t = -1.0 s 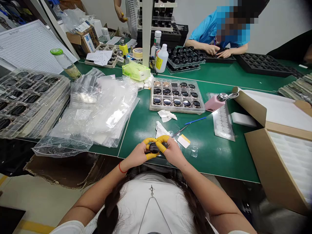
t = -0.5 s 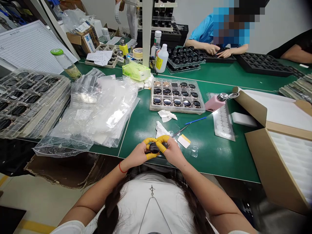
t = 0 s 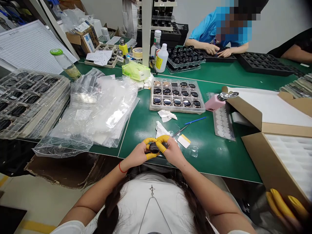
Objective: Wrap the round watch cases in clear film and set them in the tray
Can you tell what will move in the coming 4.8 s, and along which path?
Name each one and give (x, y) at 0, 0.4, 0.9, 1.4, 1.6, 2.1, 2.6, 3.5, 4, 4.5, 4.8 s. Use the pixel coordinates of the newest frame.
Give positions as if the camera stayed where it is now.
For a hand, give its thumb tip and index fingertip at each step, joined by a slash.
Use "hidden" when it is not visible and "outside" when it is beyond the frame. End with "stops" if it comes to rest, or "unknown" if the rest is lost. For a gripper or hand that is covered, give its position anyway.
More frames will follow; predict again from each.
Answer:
white scraper card with yellow edge: (184, 141) (184, 140) (153, 146) (157, 140) (152, 145) (153, 155) (168, 144) (155, 150) (152, 151) (161, 140) (173, 146)
clear film sheet: (159, 160) (159, 164) (154, 165) (154, 164) (154, 165) (154, 167) (157, 167) stops
right hand: (157, 143)/(156, 145) (184, 143)/(189, 139) (158, 149)/(153, 147) (161, 142)/(155, 140) (161, 149)/(153, 147) (163, 157)/(154, 157) (172, 146)/(168, 144) (159, 152)/(155, 149) (157, 153)/(153, 151) (163, 145)/(159, 145) (168, 142)/(165, 138)

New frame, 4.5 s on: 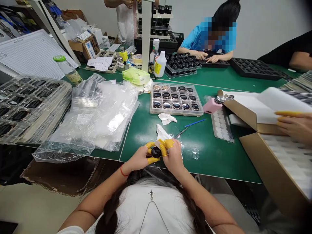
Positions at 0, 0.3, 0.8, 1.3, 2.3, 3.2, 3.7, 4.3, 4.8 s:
round black watch case: (156, 152) (157, 152) (161, 151) (163, 153) (162, 152) (181, 89) (178, 88) (174, 88) (174, 88)
round black watch case: (165, 88) (165, 88) (165, 88) (165, 88) (165, 88) (165, 88) (165, 88) (155, 126) (159, 156)
white scraper card with yellow edge: (162, 143) (174, 148) (178, 143) stops
clear film sheet: (157, 169) (158, 169) (161, 168) (163, 170) (164, 167) (161, 149) (161, 152) (162, 153) (166, 167)
left hand: (161, 160)/(161, 147) (161, 160)/(161, 148) (166, 162)/(165, 145) (168, 164)/(169, 148) (168, 160)/(167, 147) (152, 143)/(150, 134) (153, 142)/(153, 136) (151, 141)/(152, 133) (163, 164)/(159, 141)
right hand: (165, 148)/(161, 147) (169, 144)/(166, 140) (158, 153)/(156, 144) (160, 159)/(156, 147) (163, 153)/(158, 146) (183, 87)/(183, 85) (164, 88)/(166, 87) (152, 125)/(149, 124) (162, 154)/(158, 150)

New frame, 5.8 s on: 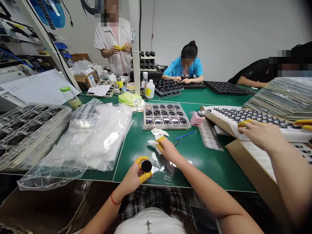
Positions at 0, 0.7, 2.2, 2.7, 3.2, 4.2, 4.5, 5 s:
white wiping cloth: (155, 144) (204, 135) (146, 167) (142, 172) (144, 177) (162, 142) stops
clear film sheet: (160, 175) (158, 173) (150, 190) (149, 192) (150, 193) (151, 190) (153, 184) (155, 184)
left hand: (151, 173)/(148, 160) (152, 170)/(148, 158) (153, 174)/(151, 160) (152, 175)/(151, 160) (153, 176)/(149, 160) (145, 170)/(140, 160) (145, 170)/(141, 160) (148, 173)/(146, 160)
right hand: (159, 143)/(156, 142) (201, 116)/(200, 115) (152, 168)/(146, 166) (149, 172)/(142, 171) (154, 177)/(144, 175) (148, 177)/(145, 177) (154, 162)/(152, 157) (157, 155)/(156, 157)

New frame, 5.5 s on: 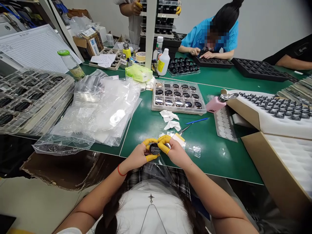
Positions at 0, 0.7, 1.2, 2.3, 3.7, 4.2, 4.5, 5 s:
white scraper card with yellow edge: (179, 140) (179, 140) (179, 140) (156, 144) (154, 151) (153, 152) (158, 144) (169, 146)
right hand: (158, 144)/(159, 147) (158, 144)/(158, 147) (158, 144)/(159, 147) (158, 148)/(154, 146) (159, 154)/(155, 151) (160, 155)/(154, 152) (161, 148)/(157, 147) (165, 142)/(160, 141)

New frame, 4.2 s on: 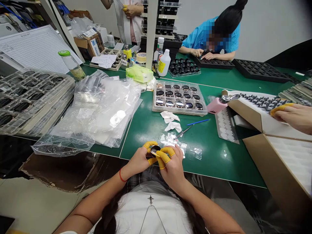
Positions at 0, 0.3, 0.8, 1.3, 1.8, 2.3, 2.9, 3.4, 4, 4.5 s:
round black watch case: (155, 150) (154, 152) (155, 151) (157, 149) (173, 80) (168, 85) stops
round black watch case: (160, 85) (160, 85) (160, 85) (160, 85) (160, 85) (159, 85) (146, 141) (157, 152) (155, 147) (154, 146)
white scraper card with yellow edge: (154, 153) (158, 145) (170, 147) (176, 140) stops
white wiping cloth: (173, 127) (173, 127) (173, 127) (173, 127) (173, 127) (173, 127) (173, 127) (173, 127) (171, 126) (153, 150)
clear film sheet: (155, 174) (156, 174) (158, 174) (159, 172) (154, 158) (150, 152) (155, 166) (164, 176) (164, 173) (154, 171)
left hand: (158, 159)/(158, 146) (158, 158)/(159, 146) (160, 159)/(159, 146) (161, 157)/(159, 142) (150, 144)/(149, 136) (148, 142)/(150, 136) (154, 148)/(153, 134) (161, 159)/(160, 143) (160, 154)/(157, 142) (159, 155)/(158, 143)
right hand: (161, 157)/(155, 154) (162, 149)/(158, 148) (165, 144)/(161, 142) (163, 146)/(161, 137) (174, 77)/(174, 77) (158, 86)/(160, 85) (153, 144)/(145, 147) (172, 146)/(170, 146) (172, 125)/(171, 126) (157, 155)/(149, 152)

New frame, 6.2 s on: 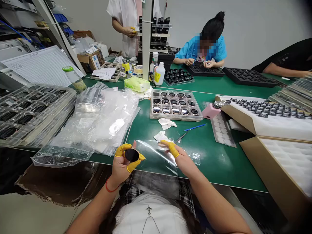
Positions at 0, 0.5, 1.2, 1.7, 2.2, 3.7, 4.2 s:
round black watch case: (132, 155) (136, 151) (139, 152) (154, 156) stops
clear film sheet: (154, 158) (153, 159) (156, 160) (162, 161) (157, 166) stops
left hand: (139, 159)/(131, 149) (142, 157)/(136, 145) (143, 158)/(142, 148) (159, 164)/(157, 150) stops
right hand: (168, 144)/(160, 142) (163, 155)/(161, 149) (166, 154)/(167, 153) (167, 150)/(168, 152) (156, 152)/(158, 154) stops

